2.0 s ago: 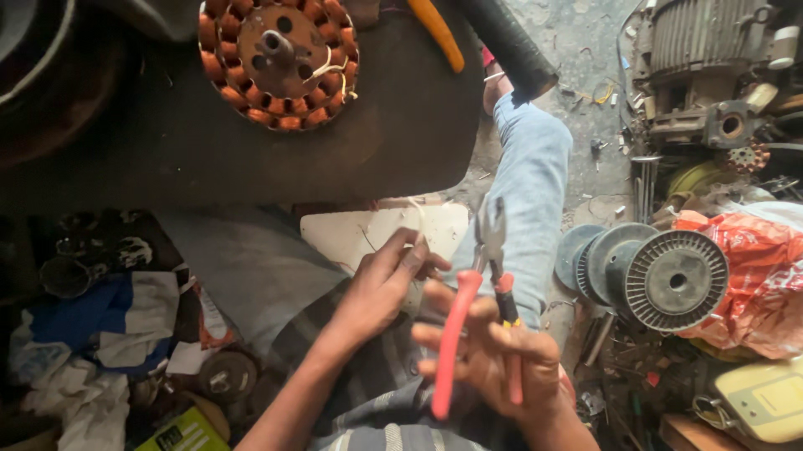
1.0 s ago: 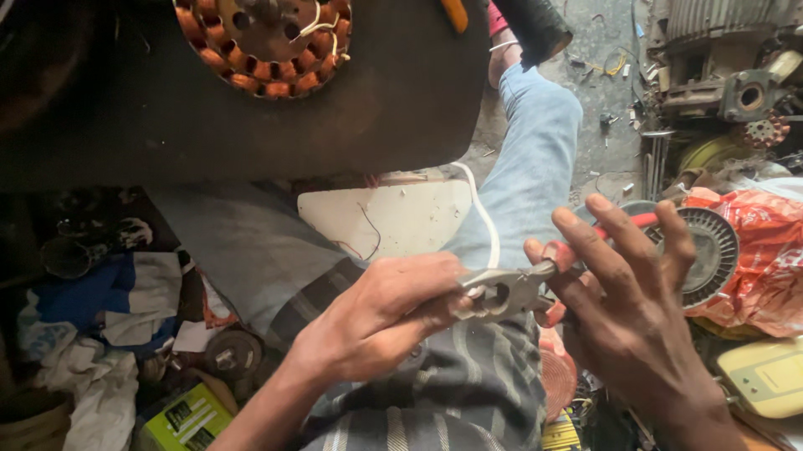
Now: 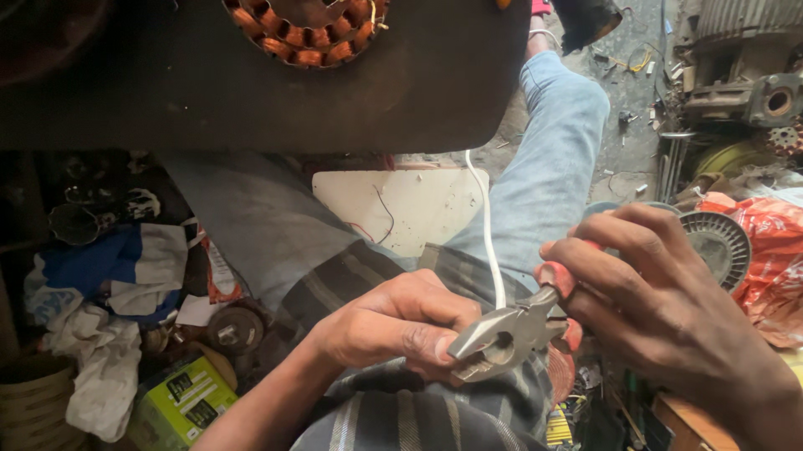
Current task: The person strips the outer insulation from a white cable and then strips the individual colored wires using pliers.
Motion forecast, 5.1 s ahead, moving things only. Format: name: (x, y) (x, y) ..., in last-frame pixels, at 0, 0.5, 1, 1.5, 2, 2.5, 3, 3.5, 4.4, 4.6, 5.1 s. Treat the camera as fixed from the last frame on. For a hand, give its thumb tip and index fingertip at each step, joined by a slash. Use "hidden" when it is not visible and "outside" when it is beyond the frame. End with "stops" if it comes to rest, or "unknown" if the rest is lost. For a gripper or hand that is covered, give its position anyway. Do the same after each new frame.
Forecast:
red-handled pliers: (546, 311) (545, 305) (533, 319) (529, 313) (528, 305) (524, 304) (519, 312) (526, 316) (499, 311) (498, 309) (489, 290)
white cable: (489, 244) (485, 239) (479, 244) (480, 239) (484, 233) (469, 235) (466, 241) (472, 241) (451, 226) (452, 224) (444, 220)
left hand: (448, 344)/(432, 378) (447, 355)/(443, 371) (433, 369)/(414, 380) (428, 351)/(421, 363) (417, 331)/(414, 349) (426, 342)/(413, 348) (405, 352)/(408, 357) (416, 345)/(419, 365) (421, 301)/(443, 323) (423, 299)/(434, 326) (433, 283)/(430, 304)
right hand: (571, 315)/(554, 278) (570, 305)/(546, 259) (560, 314)/(527, 276) (548, 308)/(525, 272) (549, 298)/(525, 256) (560, 317)/(535, 268) (556, 319)/(528, 270) (546, 293)/(554, 283) (510, 328)/(486, 323) (516, 345)/(487, 334) (516, 332)/(483, 313)

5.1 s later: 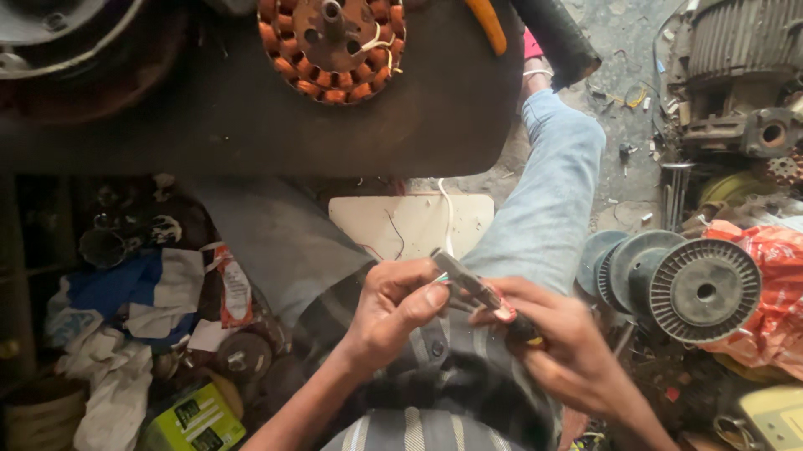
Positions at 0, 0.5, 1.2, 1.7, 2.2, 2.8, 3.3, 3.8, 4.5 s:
red-handled pliers: (492, 301) (621, 259) (550, 234) (523, 224) (537, 210) (573, 204) (625, 156) (544, 263) (576, 267)
white cable: (449, 234) (458, 255) (472, 227) (468, 230) (452, 226) (465, 227) (490, 208) (507, 233) (498, 203)
left hand: (440, 292)/(437, 313) (436, 309)/(458, 317) (467, 246)/(498, 244) (461, 233)/(489, 248) (426, 203)/(466, 218) (486, 249)/(476, 228) (471, 234)/(508, 249) (506, 233)/(535, 209) (506, 229)/(519, 221)
right hand: (518, 341)/(486, 322) (575, 305)/(559, 288) (491, 262)/(504, 244) (505, 262)/(489, 268) (504, 252)/(496, 252) (532, 248)/(522, 229) (567, 207)/(548, 204) (516, 293)/(521, 282) (545, 290)/(536, 280)

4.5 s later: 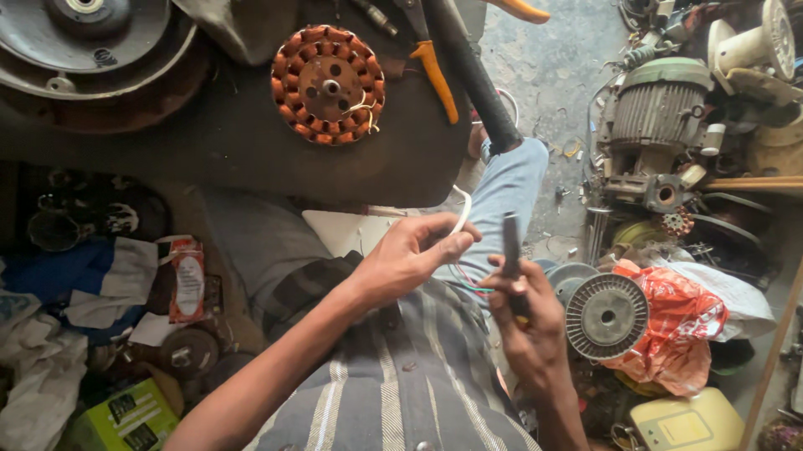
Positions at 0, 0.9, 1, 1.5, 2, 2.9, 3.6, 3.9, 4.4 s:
red-handled pliers: (514, 276) (515, 277) (509, 279) (502, 281) (500, 283) (496, 297) (491, 295) (500, 264) (523, 273)
white cable: (462, 223) (480, 237) (472, 238) (455, 247) (451, 245) (450, 254) (433, 248) (449, 266) (448, 267)
left hand: (467, 242)/(476, 238) (453, 295)/(466, 309) (443, 299)/(458, 309) (429, 319)/(435, 336) (410, 320)/(436, 338) (405, 331)/(420, 356) (397, 303)/(431, 346) (424, 323)/(446, 355) (433, 318)/(444, 340)
right hand: (492, 292)/(486, 284) (533, 282)/(503, 248) (526, 296)/(493, 253) (525, 307)/(494, 258) (526, 295)/(497, 249) (497, 257)/(507, 254) (473, 308)/(473, 282) (484, 291)/(490, 288) (485, 292)/(488, 256)

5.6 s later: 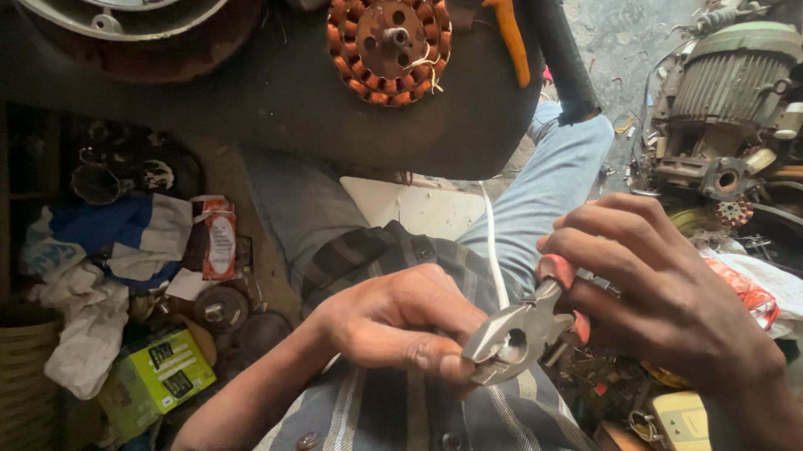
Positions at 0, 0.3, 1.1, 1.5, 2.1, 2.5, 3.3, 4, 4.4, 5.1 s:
red-handled pliers: (548, 307) (551, 321) (538, 326) (540, 330) (554, 328) (553, 304) (605, 239) (566, 248) (516, 248) (620, 223)
white cable: (493, 257) (500, 263) (486, 265) (486, 264) (489, 268) (485, 251) (483, 245) (480, 239) (474, 256) (493, 239)
left hand: (453, 372)/(454, 385) (462, 392)/(462, 404) (446, 396)/(448, 401) (447, 397)/(448, 402) (449, 384)/(452, 397) (455, 331)/(461, 352) (456, 311)/(473, 318) (471, 278)/(470, 301) (454, 270)/(463, 252) (461, 270)/(466, 277)
right hand: (568, 319)/(561, 280) (551, 328)/(552, 281) (551, 327)/(541, 285) (552, 324)/(545, 288) (555, 296)/(575, 284) (556, 306)/(564, 271) (588, 265)/(560, 245) (505, 266)/(516, 222) (497, 261)/(500, 248) (566, 274)/(573, 221)

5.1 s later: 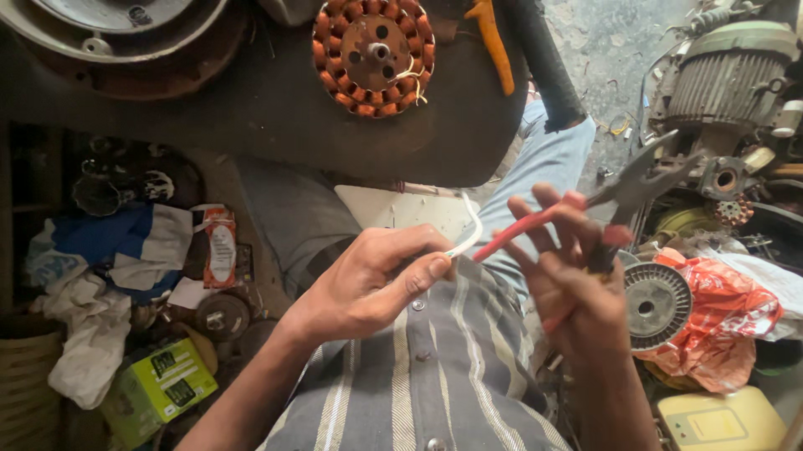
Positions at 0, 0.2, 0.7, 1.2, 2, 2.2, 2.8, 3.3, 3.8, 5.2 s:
red-handled pliers: (602, 213) (533, 257) (517, 273) (519, 278) (535, 291) (535, 291) (500, 284) (497, 258) (610, 192) (557, 272)
white cable: (474, 233) (482, 232) (467, 234) (469, 236) (478, 242) (477, 239) (465, 220) (476, 224) (531, 231) (512, 216)
left hand: (443, 265)/(450, 272) (445, 265)/(449, 274) (436, 309)/(442, 302) (446, 315)/(444, 309) (448, 325)/(457, 317) (442, 325)/(452, 319) (450, 272)/(467, 284) (425, 243)/(455, 245) (479, 245)/(516, 267) (494, 273)/(521, 261)
right hand: (552, 266)/(556, 213) (543, 269)/(531, 251) (528, 289)/(521, 238) (534, 295)/(528, 244) (536, 275)/(549, 245) (533, 279)/(549, 247) (490, 300)/(487, 296) (475, 319)/(481, 317) (558, 262)/(569, 240) (579, 283)/(568, 258)

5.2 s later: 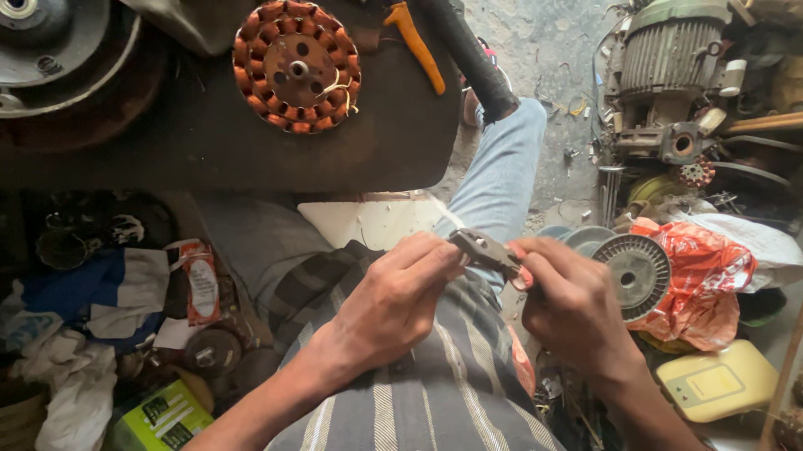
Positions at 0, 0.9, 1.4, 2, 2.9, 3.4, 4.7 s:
red-handled pliers: (508, 266) (569, 218) (482, 256) (499, 277) (497, 304) (477, 246) (455, 253)
white cable: (449, 218) (465, 239) (423, 193) (451, 237) (443, 252) (441, 283) (421, 227)
left hand: (441, 276)/(463, 261) (461, 286)/(481, 274) (442, 214)/(445, 202) (413, 318)/(407, 339) (411, 353)/(401, 365) (418, 315)/(427, 330) (365, 297)/(389, 282)
right hand: (531, 273)/(516, 251) (557, 246)/(525, 210) (475, 325)/(443, 274) (510, 284)/(499, 257) (496, 301)/(522, 273) (446, 275)/(441, 256) (479, 258)/(448, 216)

